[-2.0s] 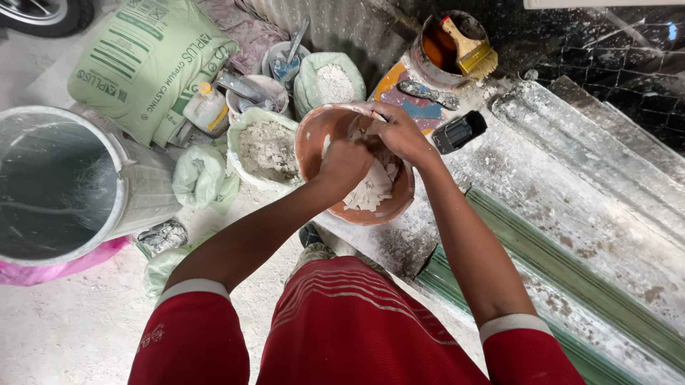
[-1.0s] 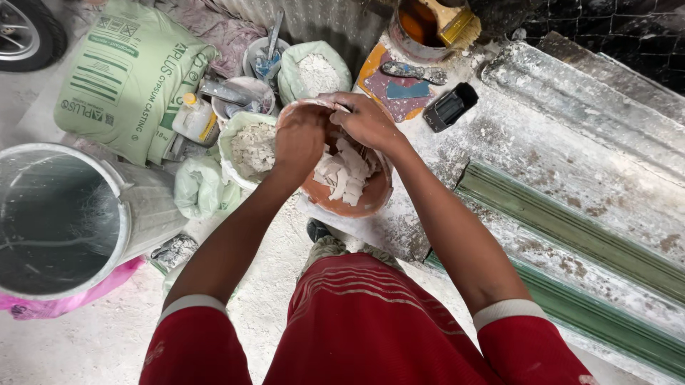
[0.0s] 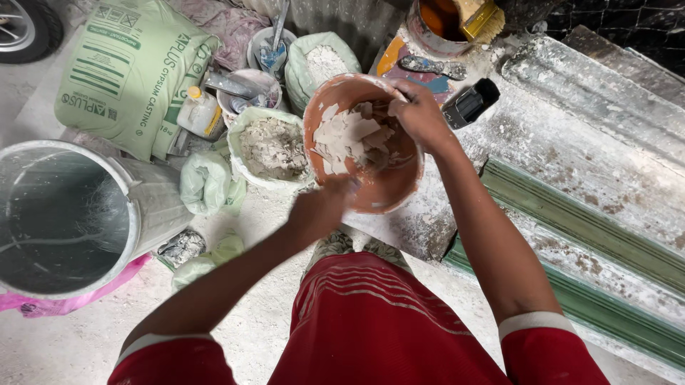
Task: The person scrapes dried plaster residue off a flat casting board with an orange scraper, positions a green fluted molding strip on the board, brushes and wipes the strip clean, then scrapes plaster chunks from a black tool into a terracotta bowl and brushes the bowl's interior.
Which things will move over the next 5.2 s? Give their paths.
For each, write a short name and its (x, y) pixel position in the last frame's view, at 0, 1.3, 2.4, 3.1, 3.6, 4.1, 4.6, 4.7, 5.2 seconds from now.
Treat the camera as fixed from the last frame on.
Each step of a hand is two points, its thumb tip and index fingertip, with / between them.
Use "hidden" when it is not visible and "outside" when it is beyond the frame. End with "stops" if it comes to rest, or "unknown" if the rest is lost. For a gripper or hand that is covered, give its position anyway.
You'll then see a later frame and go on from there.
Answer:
terracotta bowl: (363, 143) (425, 186) (258, 101) (396, 156) (407, 192) (416, 213) (394, 198) stops
wide wooden-handled paintbrush: (476, 15) (476, 15) (476, 15) (476, 15) (476, 15) (476, 15) (478, 8) (477, 7) outside
putty knife with purple and yellow handle: (364, 171) (425, 98) stops
left hand: (342, 200)/(339, 194) (353, 159)/(372, 152) (267, 153)/(213, 110) (334, 125)/(334, 120) (338, 155)/(337, 155) (331, 113)/(320, 78) outside/(437, 2) outside/(448, 3) outside
right hand: (391, 110)/(381, 92) (502, 207)/(484, 199) (329, 107)/(304, 98) (505, 111)/(477, 125) (467, 222)/(459, 225) (473, 217)/(473, 194) (448, 199)/(454, 180) (446, 199)/(449, 181) (440, 194)/(440, 172)

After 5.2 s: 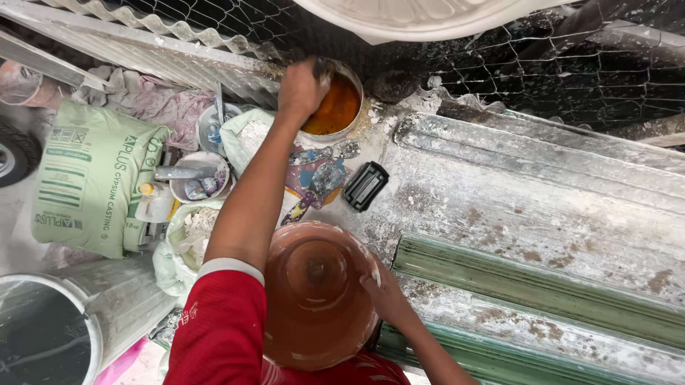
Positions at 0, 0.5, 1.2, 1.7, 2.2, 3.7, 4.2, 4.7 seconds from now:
terracotta bowl: (316, 294) (317, 288) (292, 258) (270, 267) (276, 255) (287, 245) (291, 270) (304, 257)
wide wooden-handled paintbrush: (322, 71) (300, 91) (212, 276) (220, 290) (225, 301) (276, 282) (273, 289) (269, 281)
left hand: (326, 79)/(320, 68) (314, 84)/(311, 82) (250, 267)/(250, 244) (282, 258)/(282, 253) (250, 277)/(249, 276) (309, 275)/(307, 268) (287, 284)/(290, 278) (285, 277)/(286, 269)
right hand: (362, 277)/(364, 248) (365, 271)/(368, 244) (338, 284)/(352, 245) (304, 312)/(313, 278) (306, 311)/(330, 275) (320, 311)/(341, 273) (318, 325)/(350, 274) (324, 320)/(350, 289)

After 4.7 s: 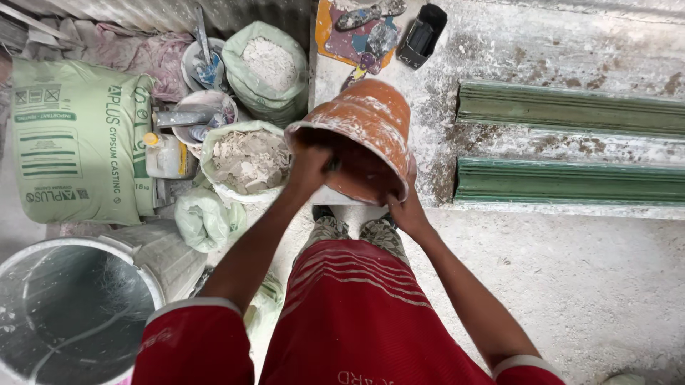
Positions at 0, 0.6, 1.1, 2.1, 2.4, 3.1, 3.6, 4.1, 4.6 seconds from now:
terracotta bowl: (354, 142) (357, 138) (350, 143) (331, 151) (331, 147) (325, 140) (378, 139) (378, 149) (374, 158)
wide wooden-handled paintbrush: (333, 165) (345, 128) (373, 156) (344, 133) (324, 141) (347, 171) (240, 81) outside outside
left hand: (341, 167)/(338, 160) (344, 109)/(360, 94) (386, 149)/(381, 144) (341, 131)/(339, 129) (318, 130)/(320, 124) (353, 184)/(335, 188) (249, 78)/(247, 73) outside outside
right hand: (389, 196)/(407, 161) (414, 131)/(414, 97) (406, 122)/(391, 95) (330, 102)/(321, 88) (336, 91)/(328, 78) (340, 91)/(331, 76) (426, 106)/(420, 93) (434, 152)/(430, 139) (429, 163)/(425, 162)

